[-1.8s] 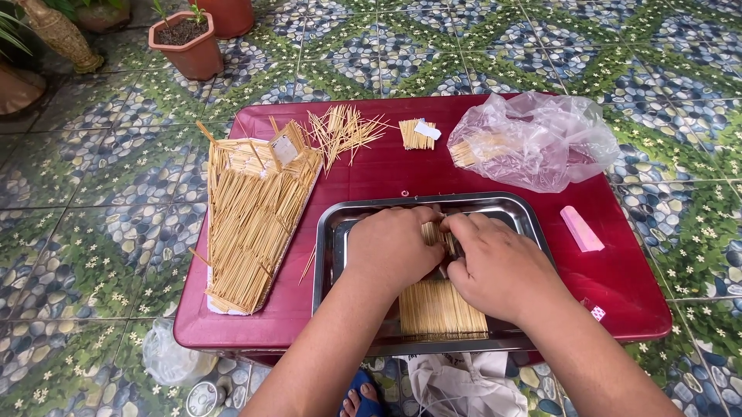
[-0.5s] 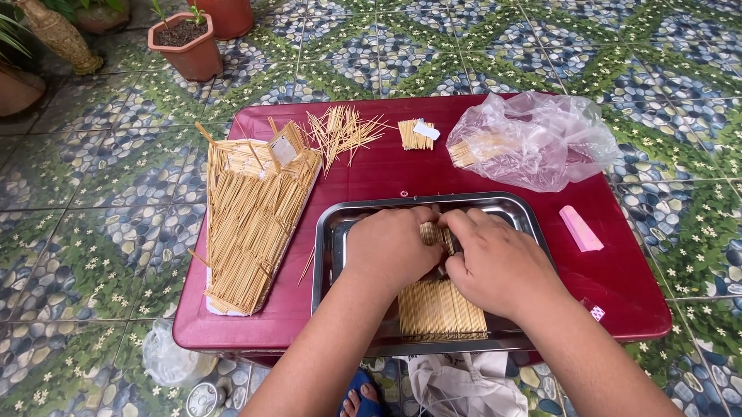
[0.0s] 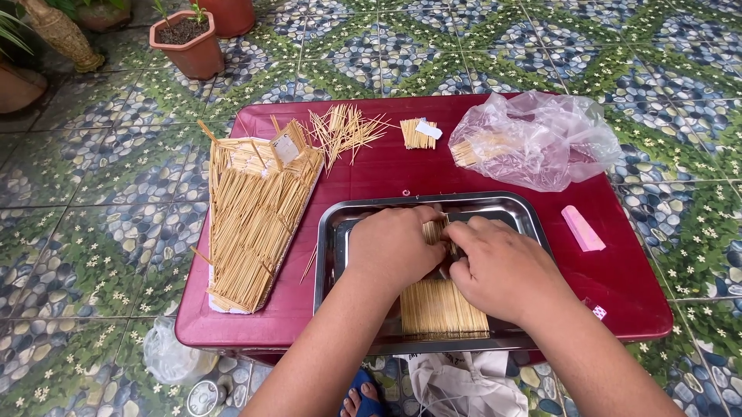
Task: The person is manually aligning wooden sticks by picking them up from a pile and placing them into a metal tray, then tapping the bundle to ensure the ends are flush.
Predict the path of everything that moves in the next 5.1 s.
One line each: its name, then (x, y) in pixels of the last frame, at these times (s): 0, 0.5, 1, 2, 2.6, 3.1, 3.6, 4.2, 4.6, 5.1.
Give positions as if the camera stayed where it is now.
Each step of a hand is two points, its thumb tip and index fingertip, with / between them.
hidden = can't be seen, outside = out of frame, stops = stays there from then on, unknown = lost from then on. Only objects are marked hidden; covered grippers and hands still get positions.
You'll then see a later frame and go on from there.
thin wooden stick: (310, 264) (310, 264) (310, 264) (310, 264) hidden hidden hidden hidden hidden (311, 245)
left hand: (443, 243)/(437, 217) (443, 243)/(439, 214) (442, 245)/(438, 215) (439, 231)/(440, 207) (288, 257)/(295, 255) (300, 253)/(309, 254) (298, 252)/(309, 250) (299, 253)/(308, 250) (302, 263)/(311, 261) (306, 257)/(293, 261)
right hand: (463, 264)/(456, 249) (465, 261)/(456, 248) (462, 257)/(448, 230) (499, 240)/(479, 209) (501, 236)/(487, 210) (513, 229)/(496, 206) stops

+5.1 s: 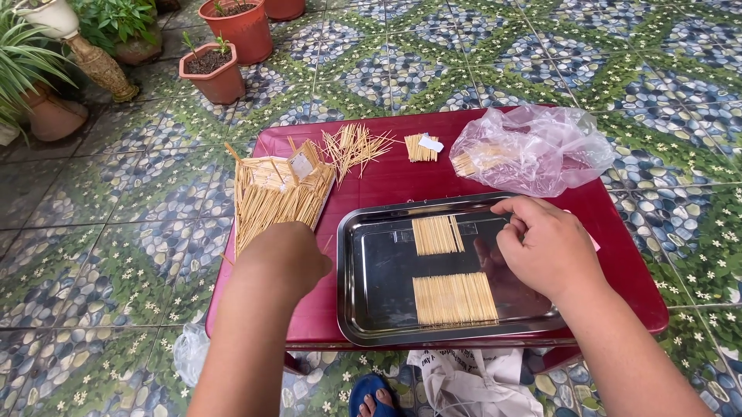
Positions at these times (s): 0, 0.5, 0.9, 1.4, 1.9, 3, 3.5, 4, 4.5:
thin wooden stick: (323, 250) (408, 249) (431, 253) (434, 245) (453, 235) (453, 243) (450, 261) (459, 260) (459, 257)
left hand: (319, 262)/(308, 265) (402, 254)/(403, 264) (431, 267)/(425, 273) (437, 218)/(442, 229) (455, 244)/(448, 246) (444, 256)/(447, 253) (447, 263)/(450, 260) (461, 272)/(468, 267) (451, 268)/(460, 264)
right hand: (513, 229)/(498, 213) (447, 253)/(427, 240) (440, 252)/(435, 254) (442, 249)/(441, 256) (476, 226)/(479, 229) (476, 249)/(461, 224) (466, 252)/(452, 234) (457, 241)/(449, 249) (464, 242)/(449, 236)

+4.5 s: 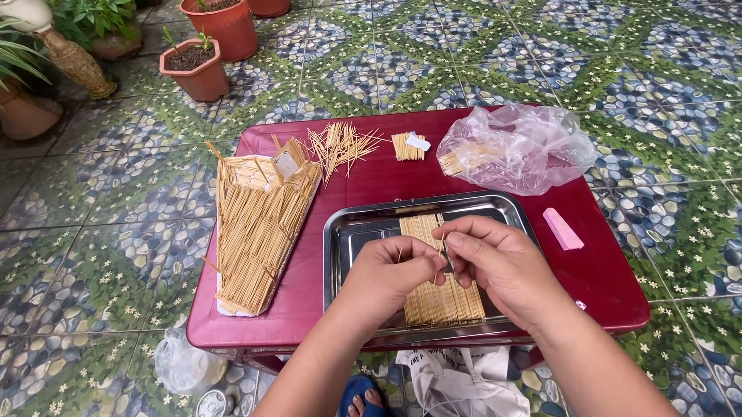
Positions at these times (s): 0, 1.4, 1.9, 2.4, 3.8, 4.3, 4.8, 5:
thin wooden stick: (446, 255) (432, 248) (422, 231) (455, 221) (438, 240) (440, 238) (435, 244) (435, 245)
left hand: (438, 266)/(447, 262) (436, 256)/(440, 254) (424, 229)/(417, 236) (383, 252)/(368, 222) (395, 247)/(402, 217) (416, 253)/(423, 229) stops
right hand: (452, 240)/(437, 234) (438, 280)/(438, 222) (433, 254)/(441, 244) (469, 227)/(471, 230) (448, 251)/(459, 264) (455, 247)/(466, 262) (448, 258)/(459, 265) (445, 261)/(453, 266)

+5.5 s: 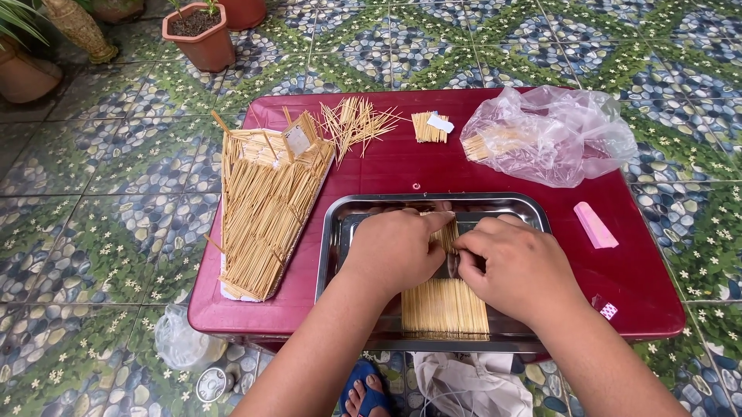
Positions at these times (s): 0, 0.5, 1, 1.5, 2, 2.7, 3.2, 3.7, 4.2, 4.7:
right hand: (464, 252)/(468, 257) (466, 255)/(463, 255) (467, 256)/(462, 254) (469, 256)/(460, 251) (468, 258)/(462, 252) (471, 258)/(461, 250) (472, 252)/(463, 248) (472, 252)/(463, 244) (467, 252)/(457, 243) (472, 260)/(457, 247)

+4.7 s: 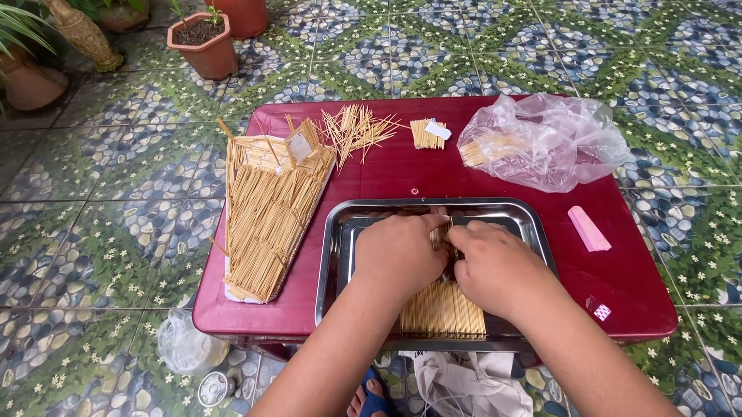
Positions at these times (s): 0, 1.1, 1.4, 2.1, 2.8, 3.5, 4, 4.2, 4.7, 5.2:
left hand: (444, 250)/(443, 225) (444, 251)/(445, 223) (421, 222)/(427, 220) (447, 210)/(449, 204) (446, 219)/(446, 223) (449, 250)/(452, 240) (450, 247)/(455, 244) (450, 245)/(455, 243) (447, 224)/(447, 226) (424, 227)/(429, 221)
right hand: (469, 262)/(455, 250) (477, 267)/(458, 247) (479, 259)/(460, 234) (452, 242)/(458, 231) (455, 247)/(462, 222) (453, 274)/(452, 212) (452, 273)/(455, 213) (451, 273)/(454, 214) (458, 247)/(462, 219) (477, 231)/(474, 240)

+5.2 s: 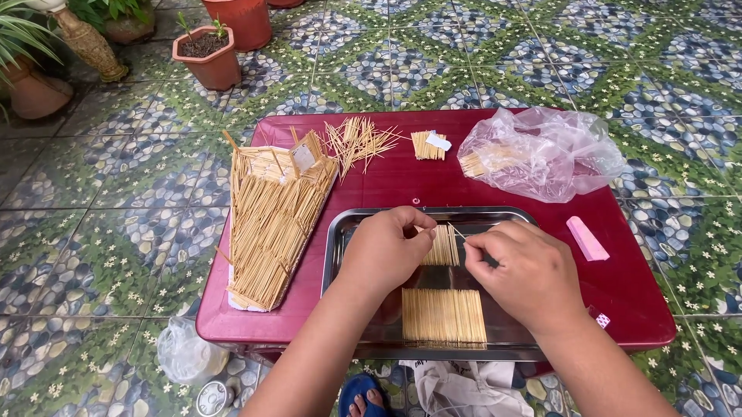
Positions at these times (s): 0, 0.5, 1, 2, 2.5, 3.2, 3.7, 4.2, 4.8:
left hand: (427, 237)/(431, 231) (431, 244)/(433, 228) (437, 256)/(446, 238) (438, 261)/(446, 238) (442, 253)/(445, 238) (431, 246)/(438, 231) (420, 257)/(433, 247) (429, 266)/(442, 252) (437, 256)/(448, 236)
right hand: (479, 241)/(476, 250) (469, 250)/(478, 264) (461, 262)/(476, 276) (472, 269)/(467, 273) (471, 270)/(461, 270) (471, 270)/(457, 263) (471, 270)/(456, 265) (470, 272)/(458, 270) (469, 275)/(468, 282)

